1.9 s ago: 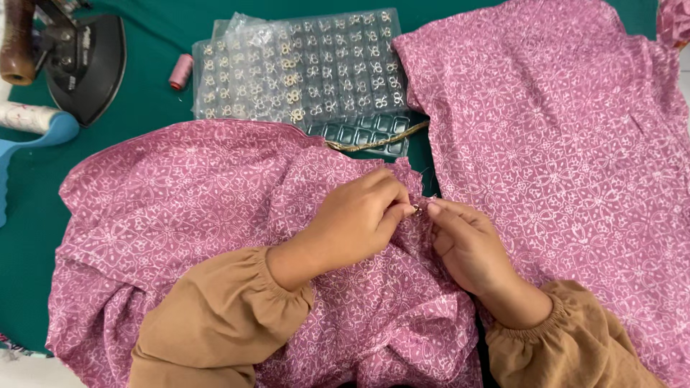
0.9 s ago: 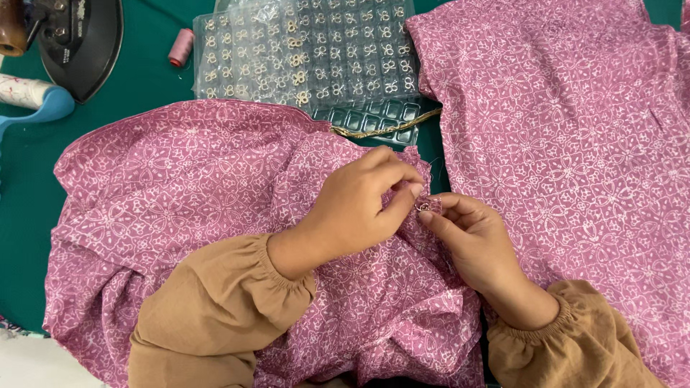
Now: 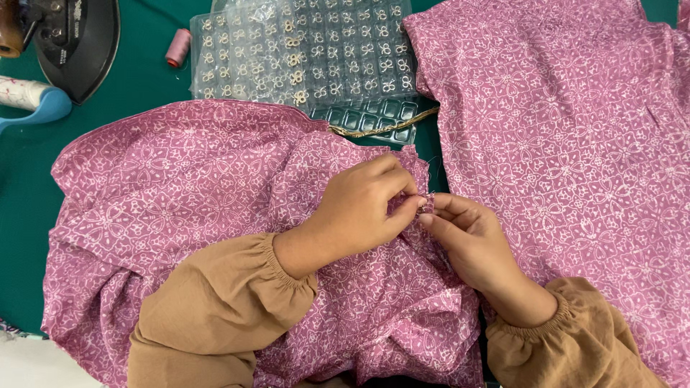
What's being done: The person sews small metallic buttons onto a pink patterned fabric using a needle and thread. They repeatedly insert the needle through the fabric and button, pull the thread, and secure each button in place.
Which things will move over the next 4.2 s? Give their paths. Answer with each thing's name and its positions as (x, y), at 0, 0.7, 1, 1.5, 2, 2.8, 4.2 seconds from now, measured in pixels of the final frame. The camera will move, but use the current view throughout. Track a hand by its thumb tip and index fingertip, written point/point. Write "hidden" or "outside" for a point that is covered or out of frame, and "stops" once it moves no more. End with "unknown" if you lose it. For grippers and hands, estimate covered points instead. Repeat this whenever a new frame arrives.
sewing needle with thread: (424, 200) (423, 201) (423, 201) (424, 200) (425, 200) hidden (391, 164)
left hand: (415, 202)/(406, 197) (418, 199)/(412, 197) (420, 206)/(421, 195) (414, 217)/(412, 210) (425, 207)/(417, 197) (421, 217)/(423, 200) (380, 187)/(381, 167)
right hand: (425, 219)/(419, 204) (427, 219)/(420, 208) (427, 217)/(419, 206) (428, 219)/(419, 208) (440, 212)/(435, 197) (443, 208)/(434, 199) (438, 214)/(435, 201)

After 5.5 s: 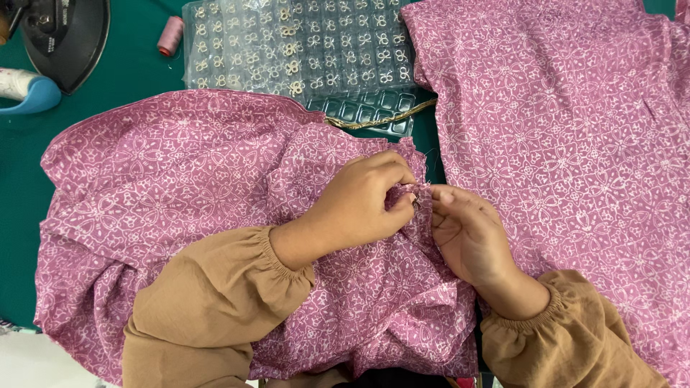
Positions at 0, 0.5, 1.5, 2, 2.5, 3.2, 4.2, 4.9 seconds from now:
pink patterned garment: (259, 216) (259, 217) (258, 216) (259, 217) (259, 217) (261, 223) (262, 267) (268, 254)
small metallic button: (416, 202) (419, 202) (419, 200) (421, 201) (423, 197) (430, 192) (432, 201) (449, 197)
sewing needle with thread: (411, 185) (417, 190) (405, 183) (413, 193) hidden hidden hidden (451, 218)
left hand: (407, 201)/(408, 187) (412, 202)/(412, 188) (380, 166)/(399, 170) (392, 181)/(406, 183) (409, 207)/(417, 194) (434, 228)/(426, 220) outside (434, 262)/(448, 233)
right hand: (449, 198)/(431, 191) (429, 211)/(424, 195) (426, 208)/(424, 197) (425, 209)/(423, 198) (431, 205)/(427, 194) (439, 199)/(437, 190) (436, 208)/(437, 199) (455, 206)/(455, 195)

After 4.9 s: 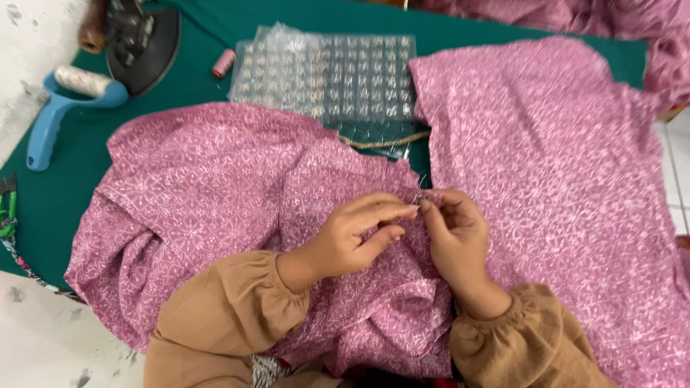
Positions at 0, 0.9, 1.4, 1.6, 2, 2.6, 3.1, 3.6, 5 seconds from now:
pink patterned garment: (270, 228) (259, 224) (258, 223) (257, 223) (256, 221) (245, 222) (241, 217) stops
sewing needle with thread: (416, 200) (407, 205) (407, 206) (407, 205) (400, 207) (380, 210) (361, 212) (362, 227) (364, 231)
left hand: (401, 235)/(413, 212) (396, 240)/(408, 218) (397, 241)/(408, 220) (396, 242)/(408, 219) (393, 226)/(386, 211) (373, 217)/(375, 209) (352, 211)/(360, 209) (350, 231)/(353, 230) (351, 236)/(354, 233)
right hand: (427, 206)/(428, 197) (423, 206)/(426, 196) (422, 206)/(425, 195) (422, 206)/(425, 196) (417, 211)/(419, 201) (391, 227)/(385, 224) (390, 228)/(383, 224) (395, 229)/(386, 227) (388, 231)/(381, 229)

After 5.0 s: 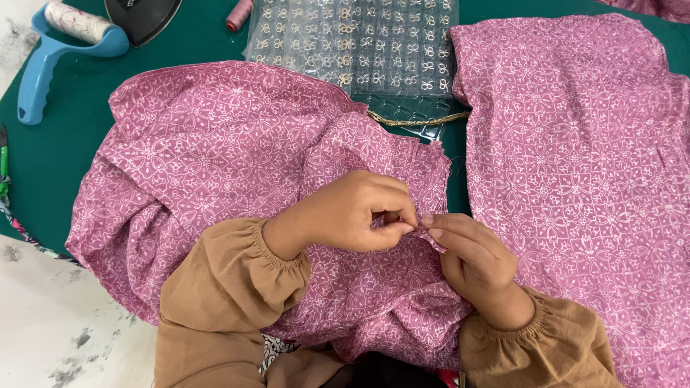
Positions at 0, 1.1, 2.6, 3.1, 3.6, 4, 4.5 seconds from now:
pink patterned garment: (279, 200) (279, 202) (285, 222) (285, 223) (296, 218) (285, 187) (279, 188)
sewing needle with thread: (419, 227) (418, 224) hidden hidden hidden (422, 193) (423, 201)
right hand: (442, 228)/(437, 226) (441, 229)/(434, 227) (446, 212)/(448, 203) (441, 222)/(442, 212) (438, 222)/(439, 214) (439, 218)/(442, 209) (439, 219)/(442, 207)

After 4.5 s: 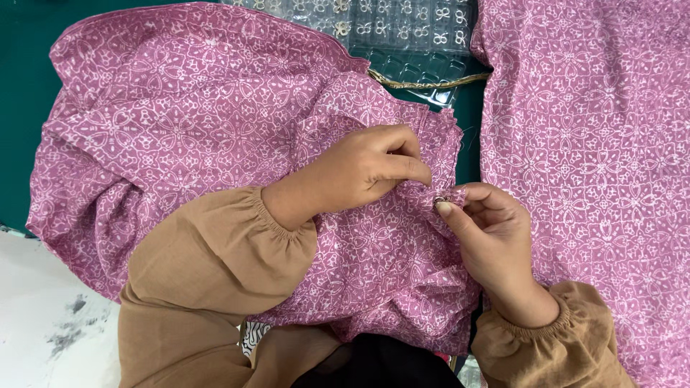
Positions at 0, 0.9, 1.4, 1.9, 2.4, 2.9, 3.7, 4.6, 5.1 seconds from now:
pink patterned garment: (264, 168) (264, 168) (263, 171) (262, 173) (262, 176) (265, 181) (262, 190) (277, 222) (281, 225)
small metallic button: (440, 202) (437, 201) (432, 204) (435, 196) hidden hidden hidden (472, 176) (480, 179)
sewing needle with thread: (432, 191) (432, 193) (427, 192) (440, 209) hidden hidden hidden hidden hidden
left hand: (405, 177)/(427, 180) (408, 183)/(428, 185) (413, 180)/(424, 180) (418, 182)/(430, 182) (431, 213)/(439, 212) (430, 214)/(437, 214) (436, 233)/(441, 239) outside outside
right hand: (448, 207)/(452, 194) (442, 207)/(442, 197) (438, 209)/(437, 199) (441, 200)/(441, 191) (443, 198)/(442, 186) (440, 198)/(441, 187) (435, 194)/(432, 189) (471, 184)/(472, 178) (483, 188)/(486, 179)

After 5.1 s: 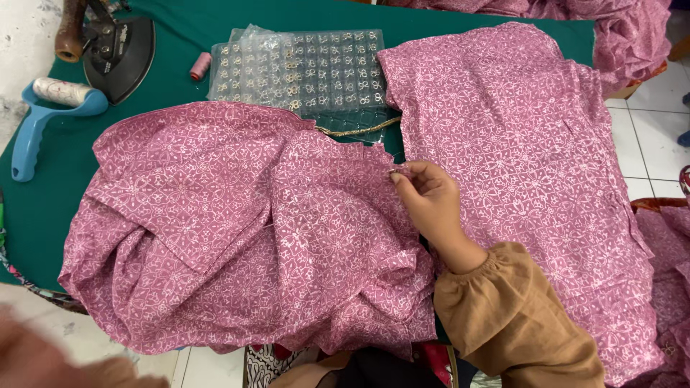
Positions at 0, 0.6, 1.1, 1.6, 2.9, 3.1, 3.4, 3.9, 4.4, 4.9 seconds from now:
pink patterned garment: (256, 228) (255, 202) (253, 200) (253, 198) (244, 197) (245, 200) (246, 205) stops
small metallic button: (394, 171) (391, 175) (386, 185) (383, 186) (371, 198) (369, 200) (374, 200) (377, 200) (376, 198) (367, 210)
sewing needle with thread: hidden (389, 180) (375, 187) (375, 188) (365, 184) (310, 160) (231, 125) (104, 69) (92, 78) (63, 86)
left hand: (37, 319)/(28, 301) (375, 218)/(385, 193) (375, 221)/(380, 209) (376, 220)/(380, 208) (360, 182)/(365, 180) (325, 140)/(328, 143) (185, 75)/(191, 75) (94, 62)/(107, 56) (73, 67)/(87, 60) (42, 74)/(52, 65)
right hand: (397, 177)/(398, 171) (397, 182)/(399, 174) (393, 190)/(395, 180) (390, 192)/(390, 183) (375, 202)/(374, 192) (375, 204)/(374, 195) (381, 204)/(379, 196) (383, 203)/(382, 193) (381, 202)/(380, 194) (374, 212)/(372, 203)

